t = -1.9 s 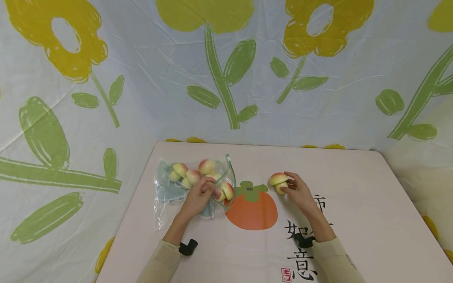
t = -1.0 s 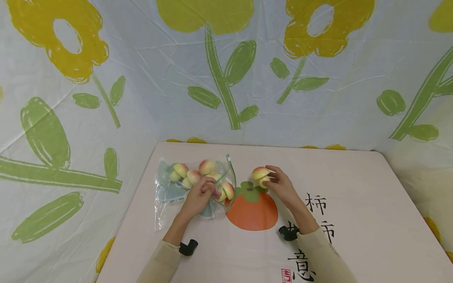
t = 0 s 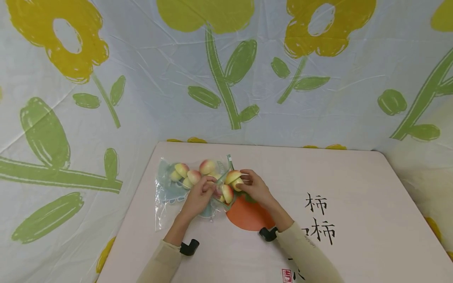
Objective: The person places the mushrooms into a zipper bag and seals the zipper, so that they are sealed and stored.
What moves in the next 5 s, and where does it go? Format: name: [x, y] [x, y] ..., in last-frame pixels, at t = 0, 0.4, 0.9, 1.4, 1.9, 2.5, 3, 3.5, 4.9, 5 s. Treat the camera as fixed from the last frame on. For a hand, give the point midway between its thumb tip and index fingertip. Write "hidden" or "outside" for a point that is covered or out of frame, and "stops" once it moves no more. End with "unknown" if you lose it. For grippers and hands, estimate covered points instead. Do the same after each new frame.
yellow and pink toy mushroom: [234, 179] [231, 182] [230, 183] [227, 181] stops
left hand: [217, 185] [217, 185] [219, 184] [219, 183] [219, 185] [217, 184] [226, 189] [232, 195] [225, 155] [226, 153]
right hand: [239, 179] [236, 180] [236, 183] [234, 183] [236, 184] [238, 184] [239, 184] [242, 184] [247, 172] [247, 169]

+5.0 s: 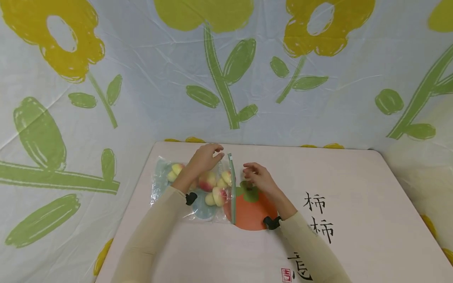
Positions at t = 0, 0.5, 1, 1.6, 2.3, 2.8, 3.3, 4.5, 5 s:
right hand: [246, 169] [240, 158] [236, 157] [231, 159] [232, 164] [232, 167] [231, 168] [232, 177] [233, 181]

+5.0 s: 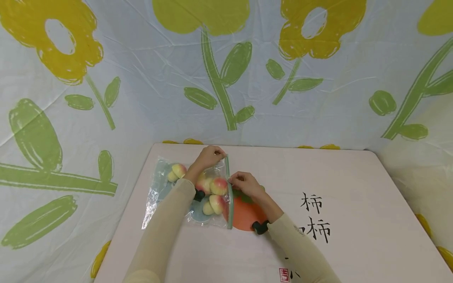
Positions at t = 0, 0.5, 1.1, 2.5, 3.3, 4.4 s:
right hand: [230, 181] [230, 186] [230, 192] [231, 209] [233, 220] [234, 229]

